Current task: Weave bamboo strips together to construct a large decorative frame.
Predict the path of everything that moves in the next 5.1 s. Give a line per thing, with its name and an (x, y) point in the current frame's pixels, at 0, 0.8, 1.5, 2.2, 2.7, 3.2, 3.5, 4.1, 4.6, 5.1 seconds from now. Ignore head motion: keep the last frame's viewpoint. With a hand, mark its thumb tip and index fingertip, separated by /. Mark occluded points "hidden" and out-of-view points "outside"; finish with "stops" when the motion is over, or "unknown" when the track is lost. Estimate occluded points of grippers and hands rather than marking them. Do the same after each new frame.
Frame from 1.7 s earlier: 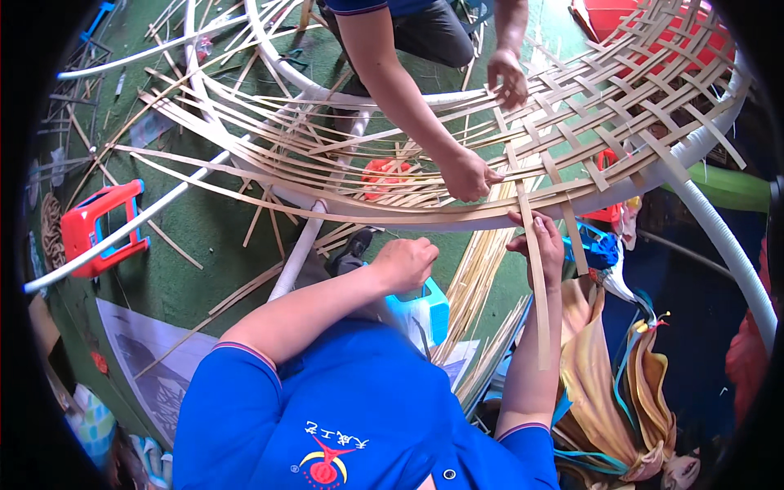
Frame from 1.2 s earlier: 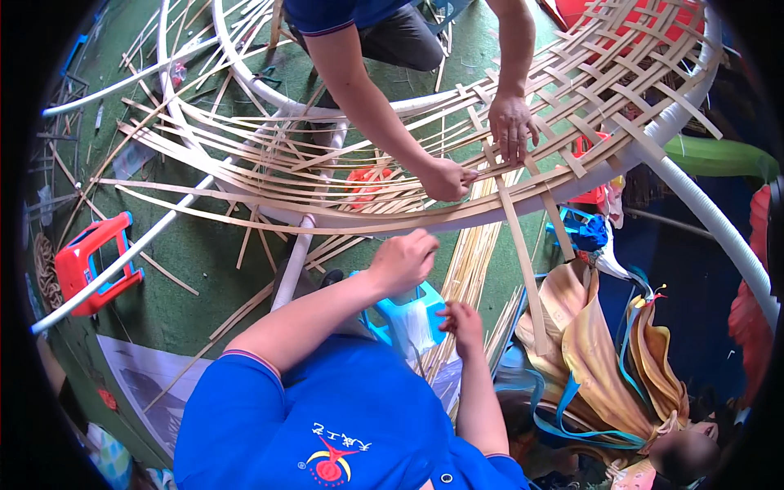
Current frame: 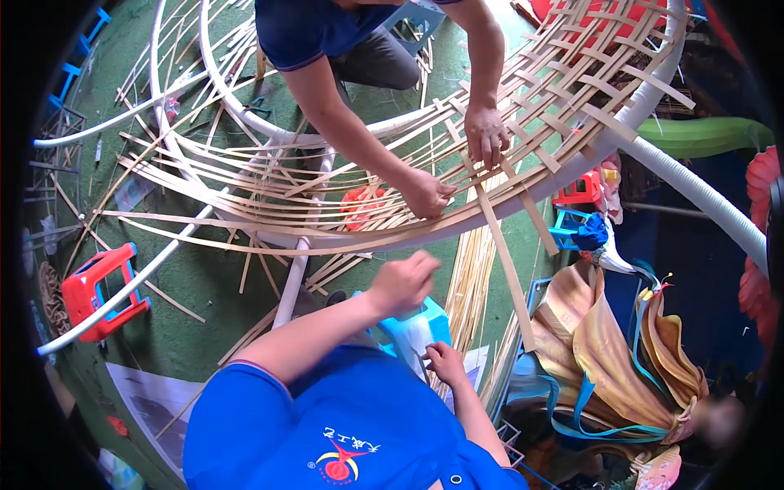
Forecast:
long thin bamboo strip: (398, 239) (398, 239) (398, 239) (396, 240) (402, 237) (409, 234) (411, 232) (408, 234) (414, 234) (407, 235)
left hand: (428, 276)/(434, 265) (359, 307)/(357, 303) (392, 276)/(390, 272) (384, 254)/(385, 250) (390, 249)/(388, 241) (387, 251)/(390, 240) (386, 246)/(387, 240) (387, 248)/(386, 237) (405, 245)/(404, 234) (402, 246)/(403, 237)
right hand: (429, 348)/(426, 349) (421, 359)/(419, 359) (432, 361)/(430, 362) (439, 312)/(435, 315) (459, 220)/(454, 234) (458, 220)/(456, 235) (456, 220)/(457, 232) (455, 223)/(454, 233) (453, 223)/(453, 233) (508, 257)/(504, 258)

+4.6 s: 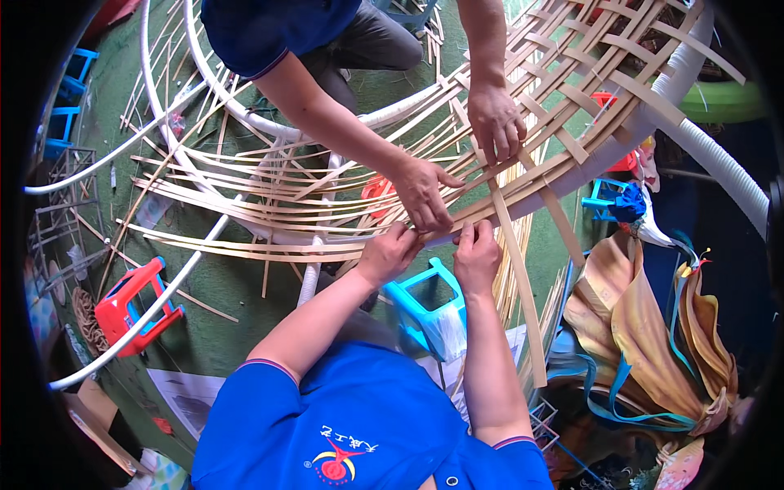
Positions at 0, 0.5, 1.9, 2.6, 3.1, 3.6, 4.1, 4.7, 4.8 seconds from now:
left hand: (418, 246)/(416, 235) (416, 245)/(417, 236) (422, 241)/(421, 228) (423, 243)/(422, 226) (427, 241)/(423, 227) (426, 243)/(416, 228) (421, 196)/(416, 181) (431, 191)/(421, 188) (431, 192)/(421, 186)
right hand: (467, 222)/(469, 232) (531, 257)/(527, 257) (564, 175)/(583, 184) (565, 177)/(584, 180) (569, 179)/(587, 179) stops

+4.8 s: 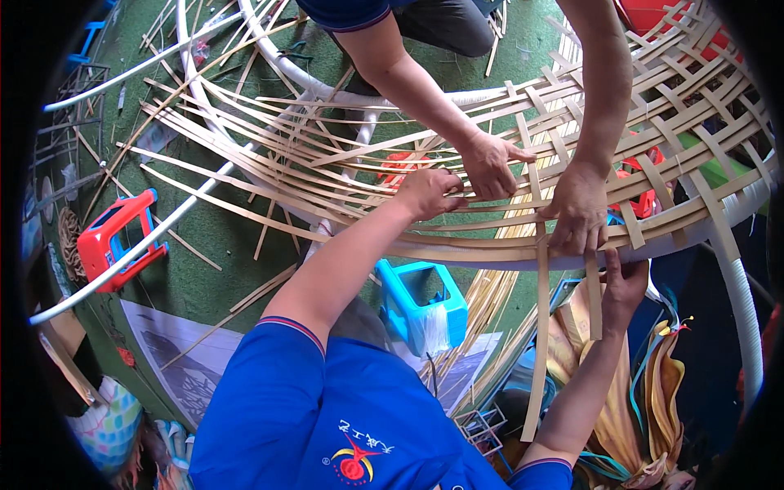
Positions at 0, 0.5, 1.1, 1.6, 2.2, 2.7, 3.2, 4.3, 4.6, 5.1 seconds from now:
left hand: (464, 203)/(455, 193) (465, 203)/(462, 192) (459, 191)/(455, 187) (475, 203)/(470, 187) (475, 205)/(463, 200) (474, 201)/(460, 199) (474, 189)/(468, 191) (494, 263)/(493, 240) (477, 267)/(486, 244) (477, 257)/(486, 245)

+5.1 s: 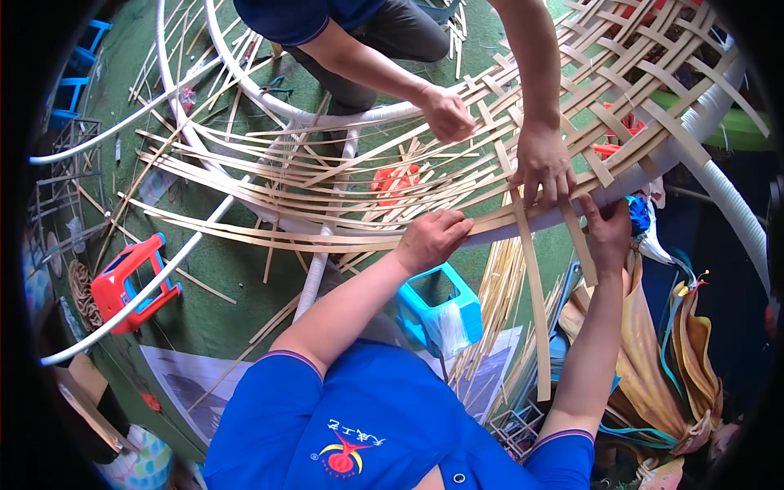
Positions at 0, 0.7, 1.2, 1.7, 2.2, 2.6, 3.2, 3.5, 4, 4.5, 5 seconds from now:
right hand: (584, 194)/(599, 191) (592, 202)/(598, 208) (557, 323)/(552, 331) (455, 361)/(459, 369) (441, 357)/(448, 362) (436, 363)/(446, 369) (435, 364)/(444, 370) (435, 366)/(444, 372) (433, 364)/(442, 370) stops

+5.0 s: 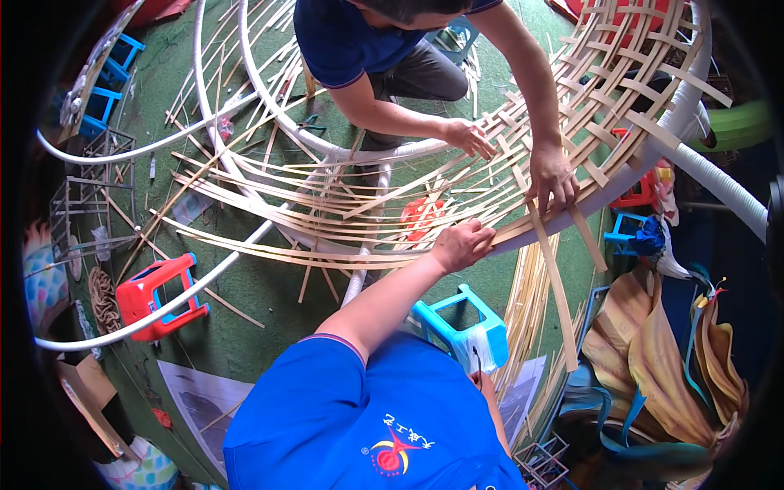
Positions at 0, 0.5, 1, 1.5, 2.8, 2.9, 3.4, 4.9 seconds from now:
left hand: (492, 248)/(490, 237) (492, 247)/(493, 234) (492, 246)/(493, 235) (494, 255)/(487, 249) (380, 375)/(371, 374) (378, 379)/(369, 378) (380, 365)/(372, 363) (378, 371)/(368, 367)
right hand: (463, 375)/(470, 380) (463, 375)/(470, 381) (461, 376)/(468, 382) (452, 376)/(459, 380) (448, 422)/(446, 424) (443, 413)/(441, 415) (437, 423)/(439, 423) (441, 438)/(438, 438)

